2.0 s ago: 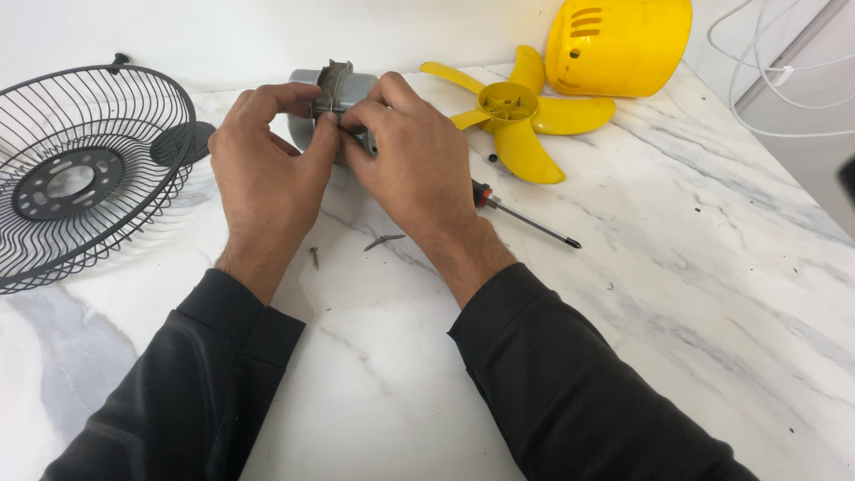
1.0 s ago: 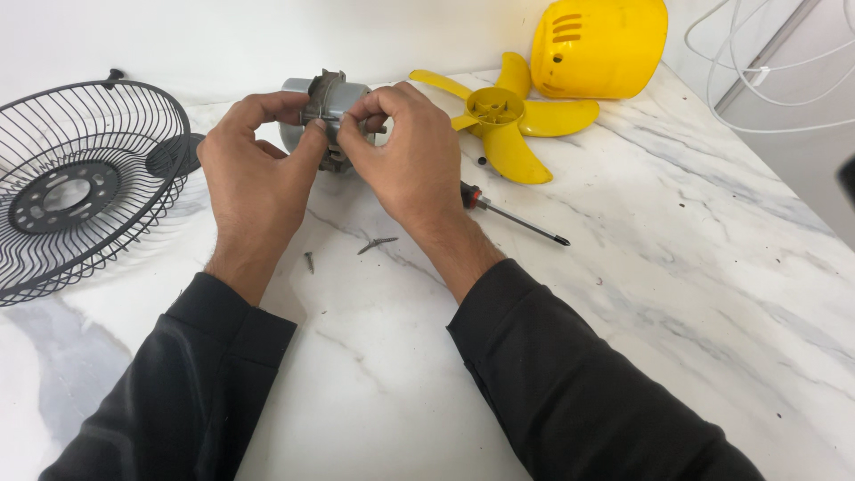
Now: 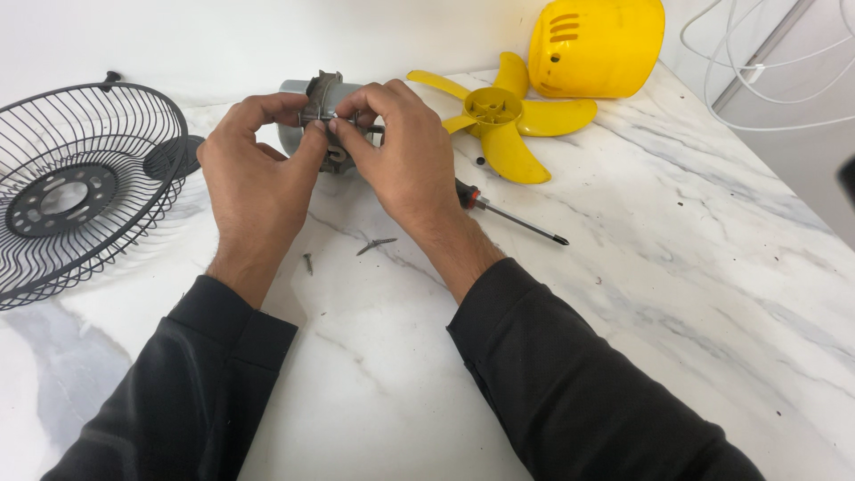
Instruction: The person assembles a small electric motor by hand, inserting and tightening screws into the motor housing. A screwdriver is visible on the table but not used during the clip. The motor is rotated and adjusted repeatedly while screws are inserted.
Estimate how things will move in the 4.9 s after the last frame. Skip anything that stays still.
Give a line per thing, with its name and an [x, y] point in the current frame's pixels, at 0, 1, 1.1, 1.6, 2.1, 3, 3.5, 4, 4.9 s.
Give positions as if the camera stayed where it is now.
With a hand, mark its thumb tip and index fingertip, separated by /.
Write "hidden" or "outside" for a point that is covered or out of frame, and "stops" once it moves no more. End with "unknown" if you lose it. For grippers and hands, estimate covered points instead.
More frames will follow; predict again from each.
right hand: [338, 127]/[344, 117] [332, 126]/[339, 121] [336, 129]/[340, 124] [332, 129]/[339, 124] [332, 130]/[332, 116] [332, 126]/[329, 110] [334, 124]/[330, 108] [336, 124]/[337, 111] [336, 122]/[336, 111]

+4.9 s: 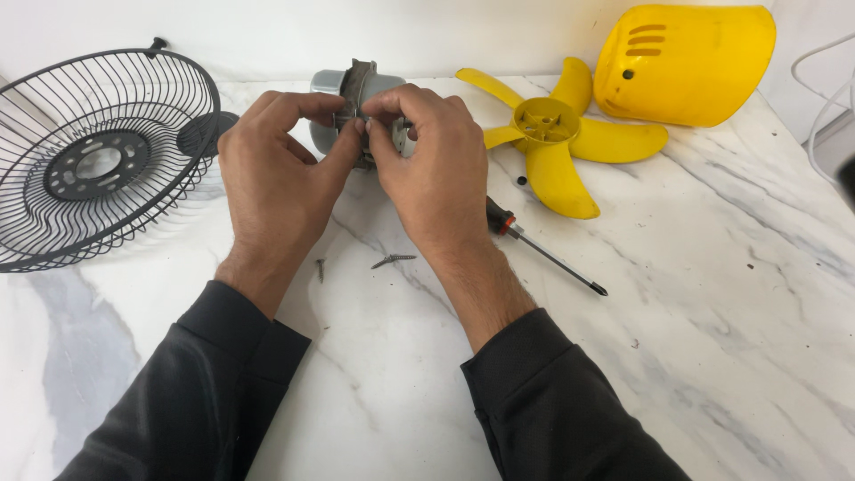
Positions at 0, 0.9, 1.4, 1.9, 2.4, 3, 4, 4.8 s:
right hand: [370, 124]/[372, 112] [369, 130]/[369, 115] [365, 133]/[366, 118] [369, 131]/[365, 119] [365, 133]/[364, 97] [372, 129]/[361, 106] [367, 130]/[362, 105] [369, 128]/[362, 81]

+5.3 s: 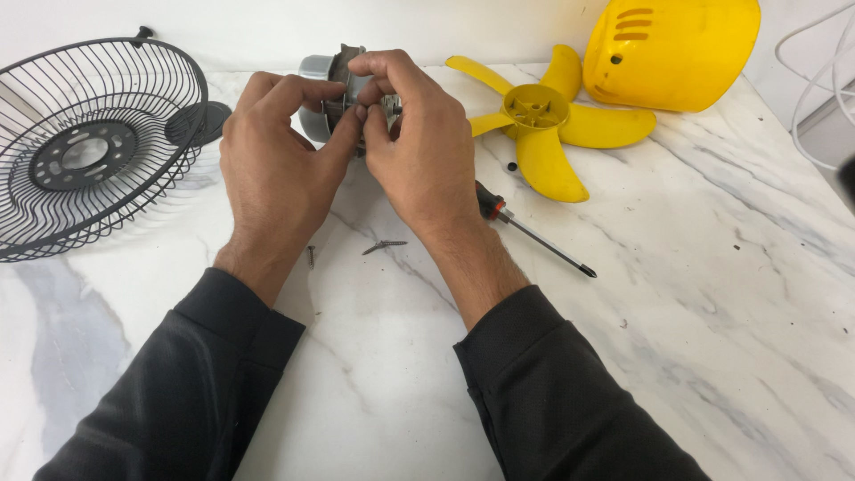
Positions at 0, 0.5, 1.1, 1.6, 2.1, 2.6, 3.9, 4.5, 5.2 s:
left hand: [356, 116]/[333, 98] [356, 113]/[336, 93] [355, 109]/[341, 92] [353, 108]/[344, 90] [354, 109]/[344, 95] [362, 117]/[342, 95] [342, 122]/[322, 79] [349, 122]/[326, 77] [348, 117]/[331, 90]
right hand: [370, 107]/[356, 64] [367, 108]/[355, 66] [360, 117]/[363, 67] [364, 110]/[363, 70] [370, 103]/[370, 73] [369, 105]/[365, 67] [356, 112]/[371, 100] stops

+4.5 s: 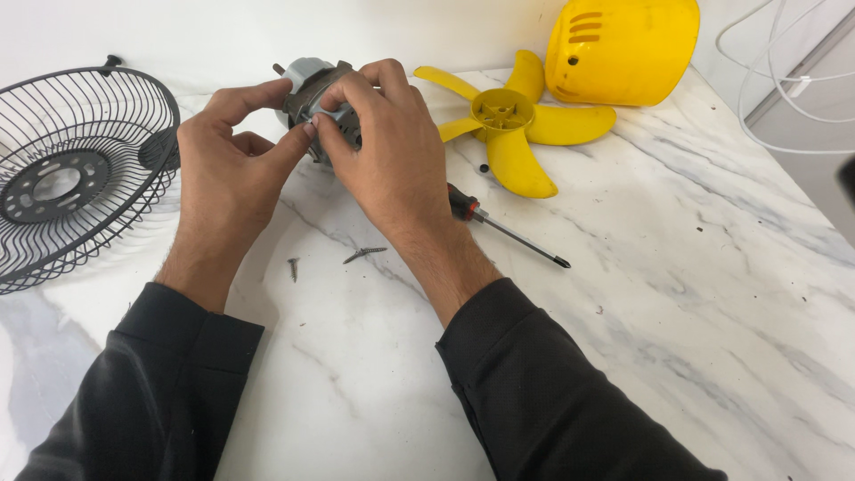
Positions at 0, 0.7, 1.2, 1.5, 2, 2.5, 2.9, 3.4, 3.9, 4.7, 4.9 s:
small metal nut: hidden hidden hidden hidden hidden hidden [315, 126] [316, 126] [316, 127] [298, 203] [298, 203]
left hand: [310, 134]/[285, 91] [309, 129]/[291, 104] [315, 134]/[296, 106] [319, 132]/[297, 105] [317, 134]/[297, 109] [314, 131]/[297, 105] [311, 133]/[299, 105] [314, 130]/[301, 104] [314, 133]/[302, 102] [285, 120]/[296, 98] [273, 119]/[291, 100]
right hand: [318, 125]/[331, 109] [317, 124]/[330, 108] [320, 122]/[332, 110] [322, 121]/[330, 111] [319, 134]/[323, 121] [322, 133]/[324, 122] [318, 138]/[323, 118] [324, 139]/[322, 118] [322, 145]/[325, 120] [326, 137]/[327, 117] [333, 142]/[327, 117]

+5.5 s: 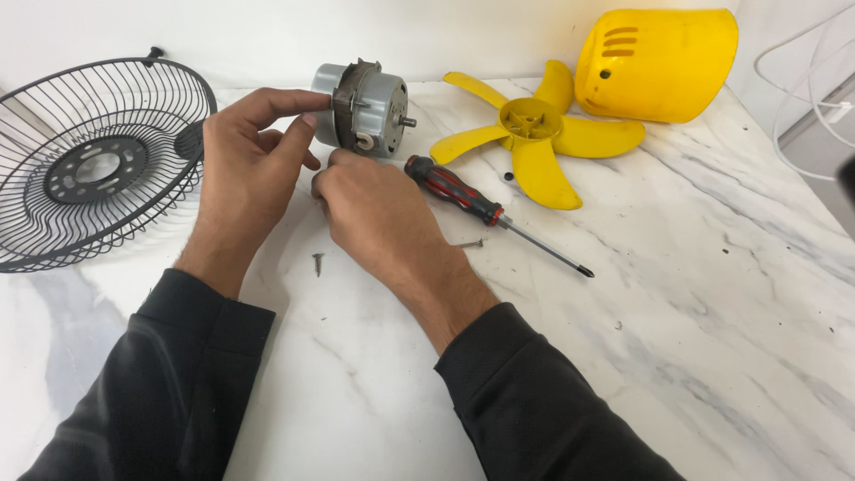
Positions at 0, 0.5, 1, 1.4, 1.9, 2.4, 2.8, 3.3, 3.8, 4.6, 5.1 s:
small metal nut: hidden hidden hidden hidden [371, 132] [369, 113] [372, 101] [354, 107] [335, 112] stops
left hand: [309, 124]/[324, 105] [309, 123]/[322, 102] [345, 122]/[336, 79] [338, 116]/[340, 90] [321, 112]/[326, 95] [323, 121]/[327, 101] [321, 122]/[317, 96] [324, 121]/[314, 97] [326, 118]/[319, 104] stops
right hand: [328, 199]/[328, 205] [333, 212]/[332, 211] [338, 213]/[349, 207] [344, 212]/[343, 207] [375, 138]/[373, 127] [373, 119]/[367, 106] [371, 107]/[365, 85] [339, 124]/[333, 108] [340, 120]/[334, 96] [342, 116]/[341, 90] [344, 116]/[346, 73]

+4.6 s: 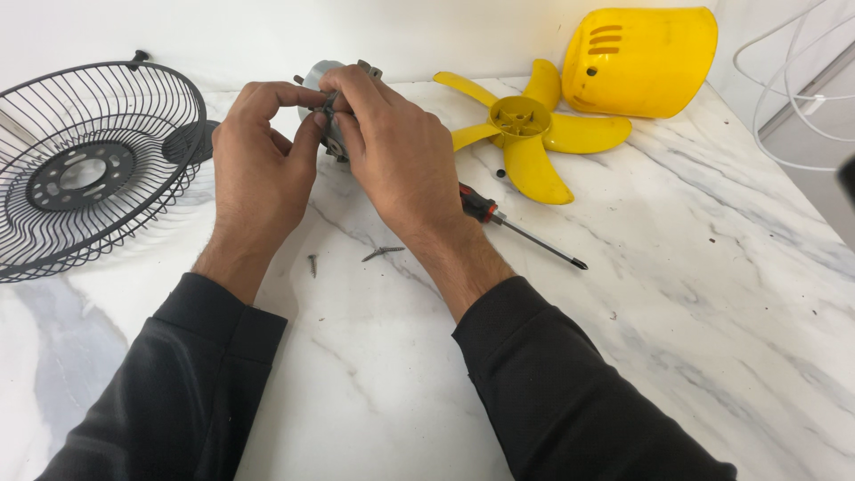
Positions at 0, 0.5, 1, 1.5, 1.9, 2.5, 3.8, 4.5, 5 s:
right hand: [337, 117]/[336, 91] [339, 116]/[341, 74] [333, 112]/[340, 102] [344, 112]/[346, 92] [341, 110]/[347, 95] [345, 114]/[362, 81] [341, 132]/[347, 107] stops

